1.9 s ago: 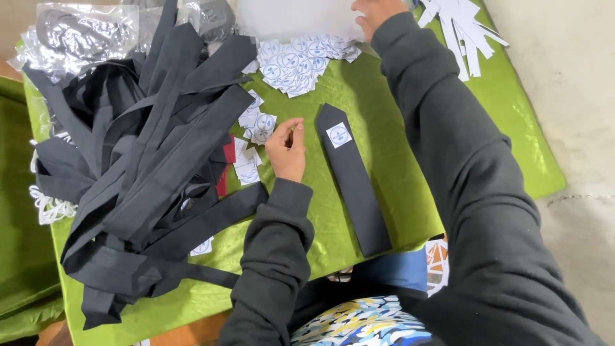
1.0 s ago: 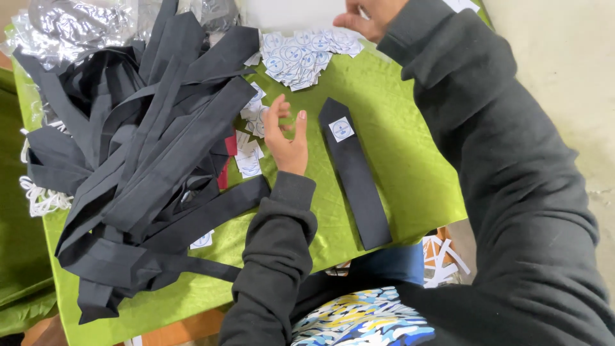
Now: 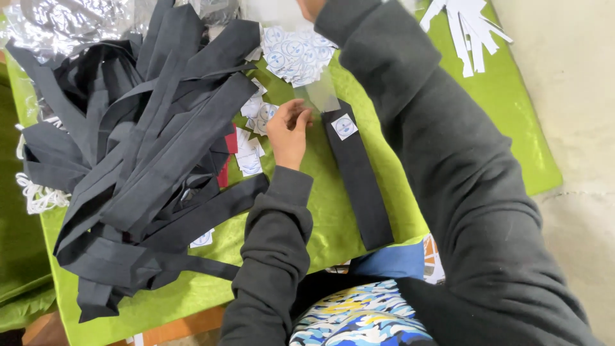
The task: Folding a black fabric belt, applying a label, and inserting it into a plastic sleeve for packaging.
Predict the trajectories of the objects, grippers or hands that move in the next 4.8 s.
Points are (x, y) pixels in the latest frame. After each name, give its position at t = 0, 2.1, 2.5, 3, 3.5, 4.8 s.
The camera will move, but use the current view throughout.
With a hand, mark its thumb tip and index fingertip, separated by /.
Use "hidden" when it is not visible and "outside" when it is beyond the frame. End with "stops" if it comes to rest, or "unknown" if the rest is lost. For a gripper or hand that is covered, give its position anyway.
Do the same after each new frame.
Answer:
folded black fabric strip with white label: (357, 175) (357, 175) (357, 175) (357, 175) (357, 175) (355, 188)
clear plastic sleeve: (317, 85) (307, 68) (307, 77) (304, 78) stops
left hand: (306, 112)/(305, 104) (304, 108)/(294, 89) (303, 105)/(288, 88) (305, 104)/(291, 89) (302, 103)/(296, 95) (290, 102)/(283, 93)

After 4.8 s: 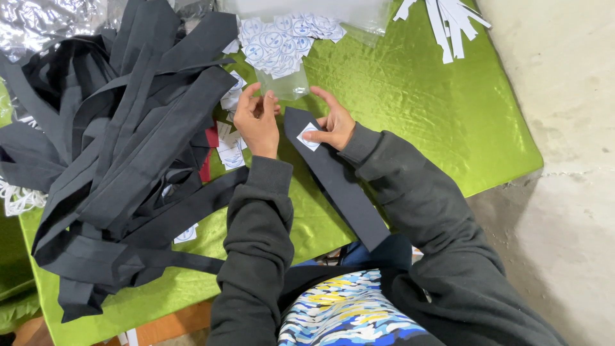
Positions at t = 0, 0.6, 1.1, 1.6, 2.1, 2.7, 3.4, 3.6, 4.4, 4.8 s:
folded black fabric strip with white label: (335, 180) (328, 158) (328, 154) (328, 153) (327, 153) (329, 154) (325, 148) (324, 146) (321, 150) (319, 146)
clear plastic sleeve: (279, 67) (301, 70) (298, 69) (301, 72) (299, 69) (303, 71) (305, 72) (308, 73) (301, 72) (298, 74)
left hand: (268, 94)/(260, 86) (291, 104)/(288, 85) (295, 106)/(295, 81) (297, 104)/(280, 74) (294, 103)/(280, 81) (296, 106)/(294, 101) (297, 121)/(294, 98) (295, 111)/(297, 95) (300, 102)/(297, 96) (296, 106)/(290, 89)
right hand: (305, 135)/(316, 86) (313, 106)/(333, 67) (315, 99)/(337, 64) (316, 98)/(326, 72) (316, 101)/(323, 74) (313, 98)/(321, 74) (319, 119)/(334, 83) (318, 120)/(334, 84) (305, 118)/(324, 91) (324, 160)/(336, 129)

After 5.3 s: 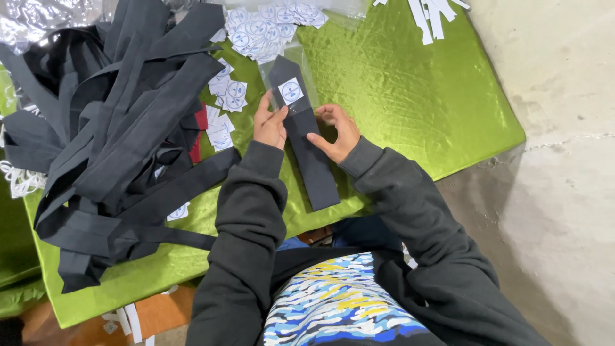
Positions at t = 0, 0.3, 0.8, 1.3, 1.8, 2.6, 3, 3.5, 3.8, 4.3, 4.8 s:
folded black fabric strip with white label: (303, 133) (307, 130) (303, 118) (299, 118) (294, 110) (302, 112) (306, 126) (303, 125) (307, 125) (306, 128) (308, 122)
clear plastic sleeve: (283, 67) (285, 65) (284, 71) (284, 81) (288, 96) (300, 106) (305, 123) (303, 122) (306, 121) (306, 124) (308, 118)
left hand: (285, 106)/(274, 87) (288, 111)/(277, 92) (291, 117)/(279, 99) (293, 125)/(279, 108) (299, 154)/(285, 134) (316, 180)/(298, 151) (284, 197)/(266, 166) (315, 210)/(307, 184) (315, 210)/(312, 187) stops
right hand: (306, 136)/(316, 110) (312, 132)/(319, 109) (320, 148)/(325, 128) (323, 186)/(322, 166) (317, 175)/(322, 157) (326, 170)/(324, 170) (298, 209)/(301, 202) (318, 174)/(309, 177) (302, 161)/(289, 145) (312, 89)/(307, 64) (295, 204)/(268, 182)

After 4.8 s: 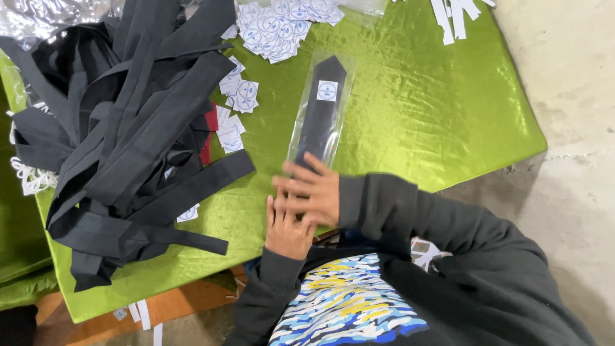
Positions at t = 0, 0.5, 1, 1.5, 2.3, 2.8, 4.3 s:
folded black fabric strip with white label: (318, 127) (319, 130) (315, 131) (319, 134) (314, 148) (317, 138) (313, 146)
clear plastic sleeve: (318, 123) (319, 126) (315, 127) (319, 130) (316, 143) (317, 134) (314, 142)
left hand: (321, 215)/(318, 195) (321, 216)/(321, 195) (319, 216)/(320, 195) (283, 213)/(307, 193) (270, 212)/(267, 215) (304, 215)/(294, 196) (305, 220)/(298, 195)
right hand: (303, 212)/(275, 187) (303, 151)/(285, 127) (314, 89)/(311, 57) (357, 47)/(356, 32) (378, 36)/(370, 35) (290, 226)/(265, 211) (354, 71)/(355, 52)

